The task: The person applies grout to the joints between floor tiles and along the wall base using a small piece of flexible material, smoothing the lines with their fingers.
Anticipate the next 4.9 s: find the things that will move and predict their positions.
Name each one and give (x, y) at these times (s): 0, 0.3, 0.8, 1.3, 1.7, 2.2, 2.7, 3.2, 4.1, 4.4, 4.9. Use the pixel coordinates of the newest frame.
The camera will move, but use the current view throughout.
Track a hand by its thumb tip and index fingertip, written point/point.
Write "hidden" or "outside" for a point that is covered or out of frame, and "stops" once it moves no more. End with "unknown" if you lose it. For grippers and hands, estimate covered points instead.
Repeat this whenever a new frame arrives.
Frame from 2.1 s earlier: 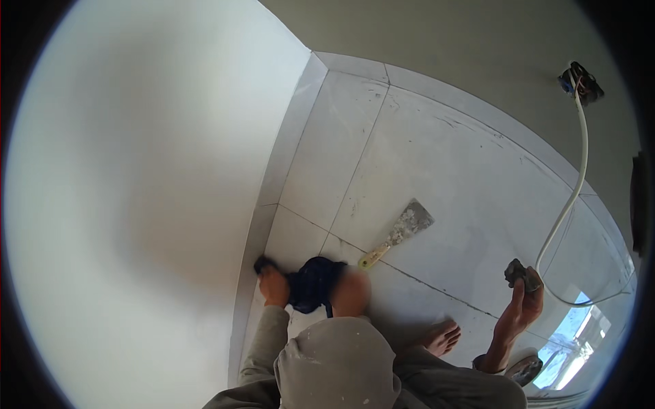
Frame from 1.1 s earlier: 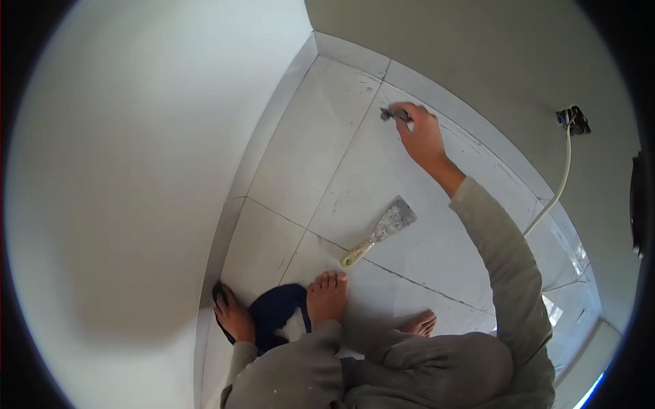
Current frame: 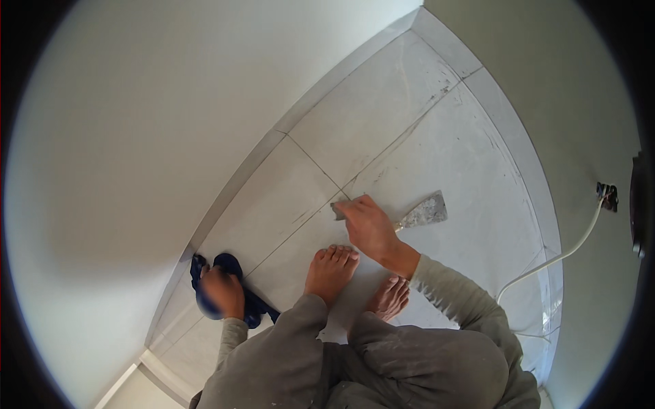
small gray flexible grout spreader: (339, 210) (364, 174) (355, 183) (393, 148) (340, 198) (350, 184) (357, 190) (424, 41) (421, 33) (382, 52) (380, 56)
left hand: (234, 274)/(223, 267) (251, 263)/(225, 251) (251, 264)/(224, 251) (250, 265)/(222, 253) (250, 263)/(222, 251) (248, 264)/(221, 252) stops
right hand: (357, 207)/(344, 195) (373, 186)/(363, 172) (371, 189)/(359, 178) (411, 158)/(399, 143) (365, 196)/(352, 183) (367, 185)/(357, 172) (370, 193)/(359, 184) (419, 45)/(425, 39) (416, 44)/(425, 35) (391, 63)/(397, 50) (383, 69)/(390, 56)

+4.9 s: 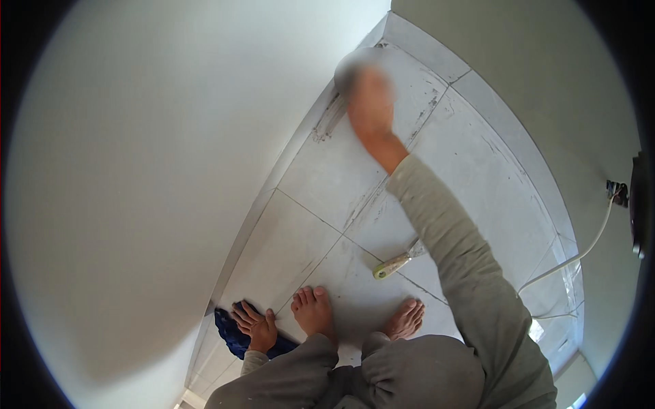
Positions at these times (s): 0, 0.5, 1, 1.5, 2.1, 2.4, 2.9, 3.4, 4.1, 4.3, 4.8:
small gray flexible grout spreader: (350, 79) (372, 61) (324, 107) (368, 57) (336, 108) (322, 117) (322, 173) (342, 212) (409, 232) (437, 226) (465, 238)
right hand: (356, 92)/(361, 77) (383, 63)/(390, 53) (331, 127)/(334, 108) (373, 67)/(378, 57) (342, 114)/(342, 105) (328, 134)/(326, 125) (328, 178)/(330, 167) (352, 218)/(345, 204) (414, 241)/(408, 227) (443, 234)/(437, 221) (470, 245)/(468, 234)

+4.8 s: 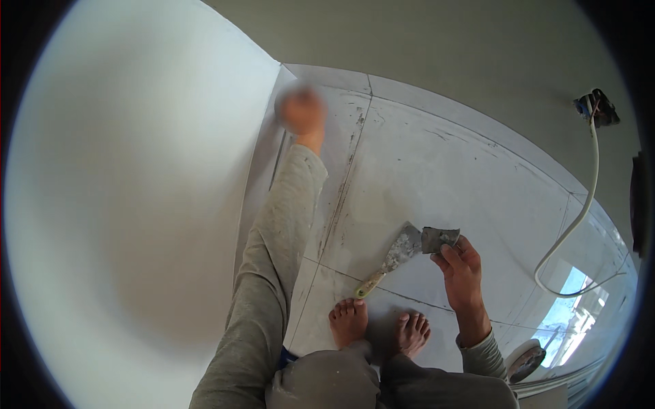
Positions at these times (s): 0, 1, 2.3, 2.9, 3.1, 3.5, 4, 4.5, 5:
left hand: (310, 89)/(311, 89) (372, 106)/(339, 93) (391, 118)/(362, 97) (347, 105)/(314, 90) (355, 108)/(334, 93) (339, 100)/(322, 88) (379, 115)/(362, 101) (327, 88)/(303, 88) (386, 117)/(353, 98)

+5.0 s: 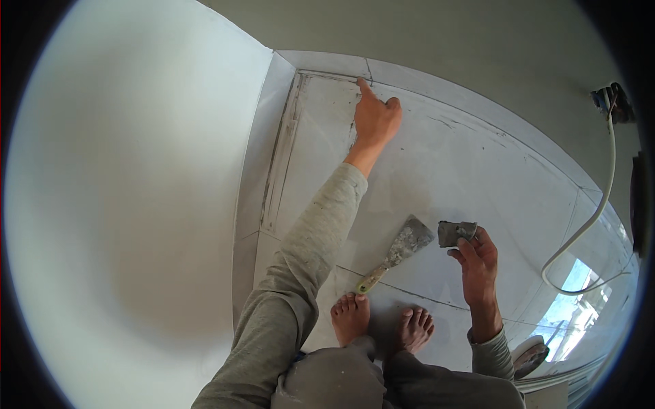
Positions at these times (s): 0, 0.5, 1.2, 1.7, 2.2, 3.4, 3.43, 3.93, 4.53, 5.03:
left hand: (390, 104)/(355, 85) (401, 106)/(369, 87) (297, 99)/(293, 72) (296, 113)/(291, 90) (304, 101)/(293, 73) (304, 94)/(296, 72) (304, 96)/(295, 75) (299, 95)/(301, 83) (294, 100)/(299, 74) (289, 95)/(292, 72)

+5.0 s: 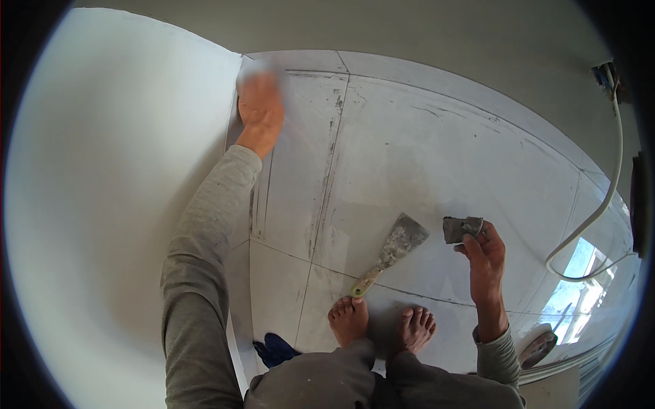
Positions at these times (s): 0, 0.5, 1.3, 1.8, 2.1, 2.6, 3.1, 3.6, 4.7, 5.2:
small gray flexible grout spreader: (461, 229) (458, 228) (450, 227) (446, 229) (452, 229) (448, 226) (432, 221) (409, 206) (418, 235) (421, 229)
left hand: (267, 97)/(269, 73) (277, 112)/(274, 87) (268, 131)/(264, 102) (265, 221)/(254, 186) (292, 120)/(280, 88) (272, 190)/(256, 155) (262, 267)/(248, 237) (279, 214)/(266, 181) (275, 241)/(258, 211) (271, 250)/(254, 220)
right hand: (468, 235)/(467, 222) (464, 234)/(463, 220) (460, 234)/(456, 220) (455, 236)/(451, 221) (459, 234)/(457, 221) (456, 232)/(453, 218) (440, 228)/(436, 211) (420, 214)/(415, 196) (427, 242)/(424, 225) (430, 235)/(425, 220)

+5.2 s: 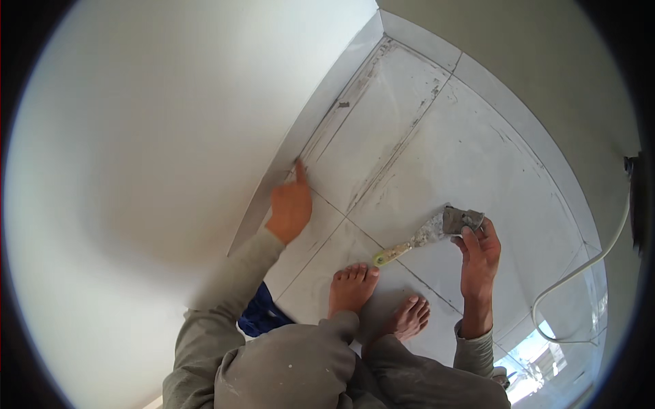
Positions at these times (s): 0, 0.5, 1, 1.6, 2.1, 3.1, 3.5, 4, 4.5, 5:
small gray flexible grout spreader: (462, 221) (450, 218) (449, 215) (453, 212) (449, 221) (444, 220) (441, 222) (351, 191) (322, 181) (320, 206)
left hand: (298, 192)/(297, 157) (353, 136)/(340, 99) (300, 203)/(291, 168) (287, 208)/(290, 170) (293, 199)/(296, 160) (320, 165)/(319, 125) (299, 211)/(287, 176) (344, 250)/(350, 219) (319, 273)/(319, 250) (307, 266)/(305, 244)
right hand: (468, 228)/(467, 215) (455, 224)/(455, 211) (456, 222)/(455, 208) (459, 221)/(459, 206) (453, 230)/(453, 215) (450, 226)/(449, 211) (449, 229)/(447, 215) (357, 196)/(352, 182) (332, 171)/(324, 176) (339, 202)/(333, 205)

